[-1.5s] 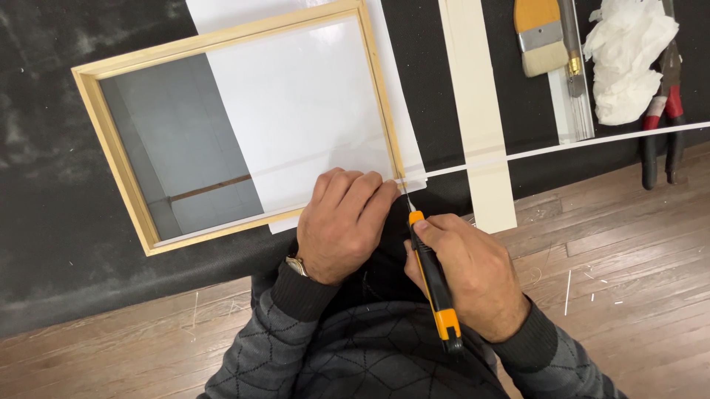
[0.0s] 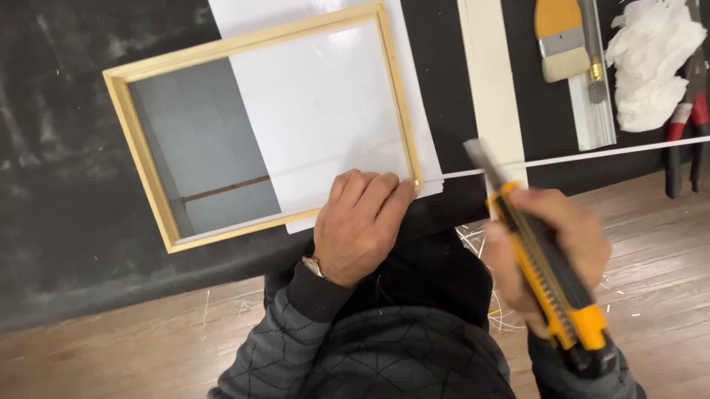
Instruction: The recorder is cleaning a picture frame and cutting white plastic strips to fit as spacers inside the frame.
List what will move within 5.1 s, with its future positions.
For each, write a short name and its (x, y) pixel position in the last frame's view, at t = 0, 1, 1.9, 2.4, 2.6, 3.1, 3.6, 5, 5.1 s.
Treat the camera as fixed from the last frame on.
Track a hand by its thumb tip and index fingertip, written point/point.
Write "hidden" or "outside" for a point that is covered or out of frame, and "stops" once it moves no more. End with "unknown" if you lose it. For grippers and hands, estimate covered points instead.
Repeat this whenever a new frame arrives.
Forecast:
yellow and black utility knife: (549, 272) (601, 267) (568, 183) (567, 218) (549, 229) (522, 231) (520, 230) (539, 260) (576, 275)
thin white plastic strip: (295, 215) (368, 268) (371, 222) (393, 205) (395, 202) (404, 207) (402, 205) (395, 216) (402, 219)
left hand: (406, 199)/(408, 181) (477, 270)/(501, 232) (446, 193)/(462, 179) (471, 192)/(496, 165) (471, 188)/(496, 165) (471, 183)/(494, 161) (464, 181)/(487, 165) (469, 187)/(493, 165) (474, 197)/(508, 172)
right hand: (478, 225)/(513, 194) (624, 260)/(633, 242) (515, 193)/(540, 176) (550, 223)/(594, 189) (532, 234)/(558, 208) (515, 252)/(522, 214) (514, 255)/(517, 214) (535, 284)/(555, 235) (551, 286)/(578, 248)

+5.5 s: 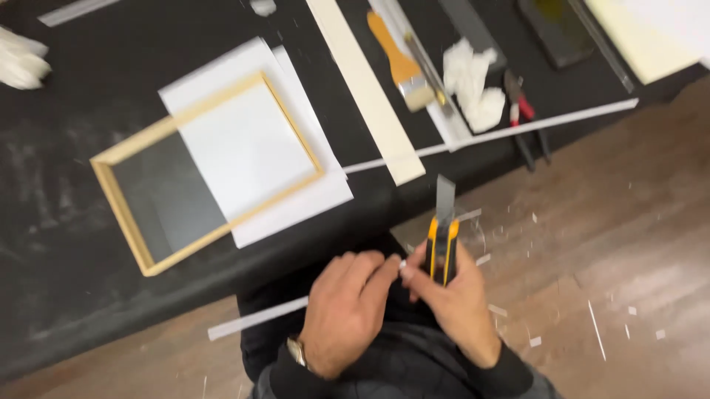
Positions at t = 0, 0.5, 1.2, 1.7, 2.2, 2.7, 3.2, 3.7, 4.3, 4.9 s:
yellow and black utility knife: (443, 246) (420, 280) (431, 264) (383, 298) hidden hidden hidden hidden hidden (343, 353)
thin white plastic strip: (305, 301) (279, 355) (286, 344) (295, 308) (267, 325) (250, 350) (247, 354) (247, 355) (252, 354) (235, 369)
left hand: (387, 282)/(396, 257) (362, 335)/(355, 315) (232, 390)/(222, 379) (295, 316)/(299, 291) (284, 309)/(290, 298) (285, 316)/(285, 308) (285, 323)/(283, 313) (286, 322)/(283, 313) (286, 325)/(282, 309) (289, 330)/(270, 307)
right hand: (407, 267)/(416, 253) (388, 300)/(399, 287) (399, 279)/(412, 263) (393, 277)/(373, 247) (325, 302)/(320, 294) (290, 320)/(294, 312) (297, 320)/(301, 314) (298, 320)/(302, 316) (304, 329)/(312, 328) (303, 309)/(307, 313)

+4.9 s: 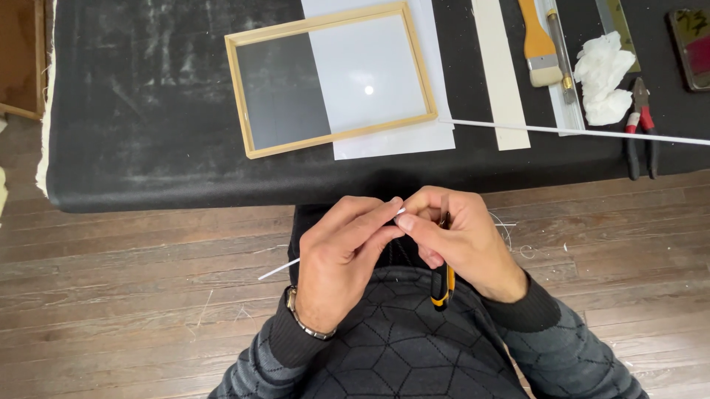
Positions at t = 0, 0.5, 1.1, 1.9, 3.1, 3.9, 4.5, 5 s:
yellow and black utility knife: (443, 266) (442, 269) (449, 268) (477, 272) (524, 60) (496, 82) stops
thin white plastic strip: (331, 245) (338, 243) (369, 220) (328, 218) (277, 188) (341, 133) (336, 58) (324, 65)
left hand: (397, 229)/(396, 198) (390, 225)/(393, 205) (391, 223)/(391, 204) (297, 198)/(293, 192) (161, 196)/(164, 202) (235, 131)/(231, 124) (232, 68)/(230, 44) (239, 72)/(241, 66)
right hand: (405, 220)/(403, 227) (405, 218)/(395, 216) (419, 216)/(413, 215) (460, 217)/(458, 219) (495, 74)/(504, 48) (418, 129)/(410, 115) (385, 40)/(386, 34) (371, 48)/(367, 39)

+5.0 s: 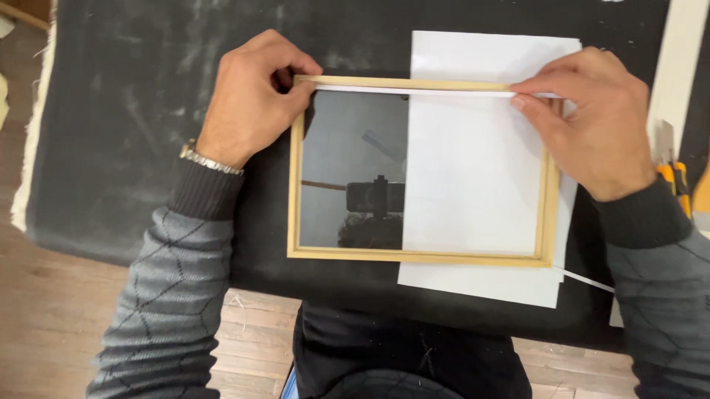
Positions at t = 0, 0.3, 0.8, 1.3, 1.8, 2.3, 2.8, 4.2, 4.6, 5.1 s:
yellow and black utility knife: (672, 183) (672, 183) (672, 183) (672, 183) (672, 183) (672, 183) (672, 183) outside outside (666, 248)
long white plastic strip: (593, 283) (593, 283) (593, 283) outside (588, 299) (546, 248) (530, 263) (551, 255) (553, 256) (514, 255)
left hand: (307, 80)/(312, 70) (311, 90)/(315, 80) (314, 87)/(317, 80) (352, 150)/(360, 152) (431, 291)/(437, 268) (286, 249)/(279, 238) (310, 260)/(304, 246) (534, 264)/(550, 254) (539, 262)/(550, 252) (534, 259)/(544, 249)
right hand: (521, 101)/(523, 87) (571, 85)/(580, 65) (605, 290)/(616, 269) (655, 303)/(668, 297) (556, 298)/(562, 282) (571, 256)/(567, 238) (544, 264)/(543, 243) outside outside (617, 229)/(632, 232)

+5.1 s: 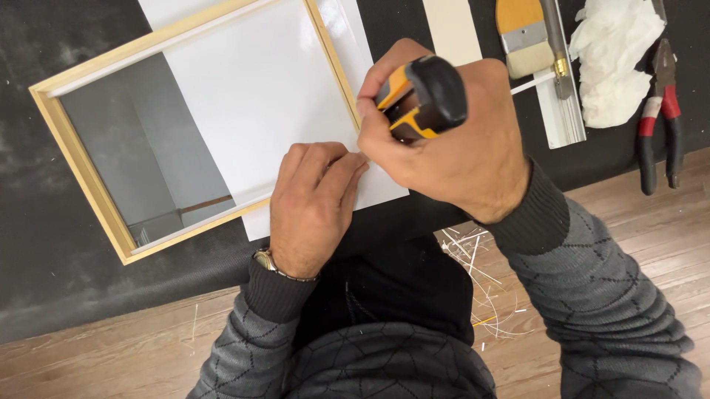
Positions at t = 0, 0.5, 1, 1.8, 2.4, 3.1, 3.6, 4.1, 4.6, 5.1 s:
yellow and black utility knife: (416, 100) (345, 100) (415, 183) (410, 242) (412, 243) (414, 247) (413, 249) (428, 156) (494, 101) (526, 288)
long white plastic strip: (333, 173) (338, 168) (337, 168) (362, 152) (360, 154) (367, 155) (363, 159) (254, 201) (241, 224) (300, 343)
short white plastic strip: hidden hidden hidden hidden hidden hidden hidden (510, 95) (419, 61) (460, 75)
left hand: (361, 168)/(357, 154) (354, 171)/(355, 158) (358, 172)/(358, 153) (363, 165)/(363, 147) (360, 168)/(360, 147) (362, 170)/(363, 152) (364, 171)/(363, 153) (366, 172)/(364, 157) (371, 188)/(368, 171) (410, 341)/(407, 309)
right hand: (358, 103)/(371, 99) (339, 104)/(362, 88) (364, 171)/(388, 149) (382, 232)/(395, 201) (384, 228)/(398, 201) (386, 229)/(401, 204) (386, 230)/(400, 204) (458, 160)/(425, 115) (447, 110)/(469, 97) (456, 279)/(467, 282)

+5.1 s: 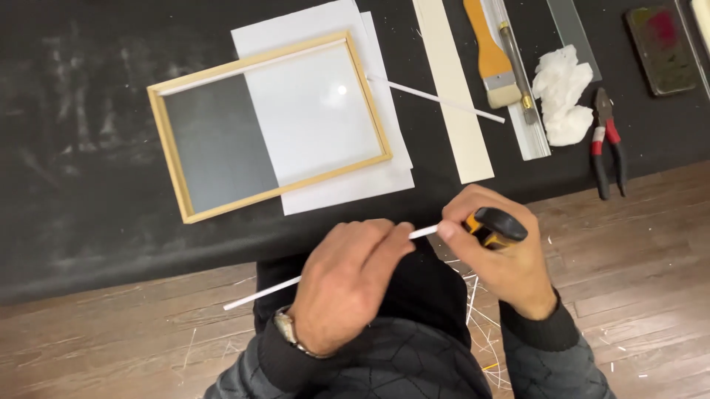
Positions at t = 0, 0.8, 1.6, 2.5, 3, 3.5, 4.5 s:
yellow and black utility knife: (491, 227) (455, 274) (463, 278) (505, 281) (502, 281) (503, 305) (521, 283)
long white plastic strip: (327, 268) (321, 306) (324, 266) (324, 276) (325, 276) stops
left hand: (410, 254)/(407, 223) (334, 333)/(313, 295) (335, 270)/(339, 259) (341, 279)/(341, 270) (343, 281)/(344, 273) (344, 279)/(343, 273) (349, 286)/(345, 261)
right hand: (443, 228)/(451, 231) (415, 269)/(426, 267) (478, 269)/(443, 274) (394, 271)/(414, 247) (391, 271)/(413, 247) (386, 270)/(416, 252) (417, 275)/(420, 268)

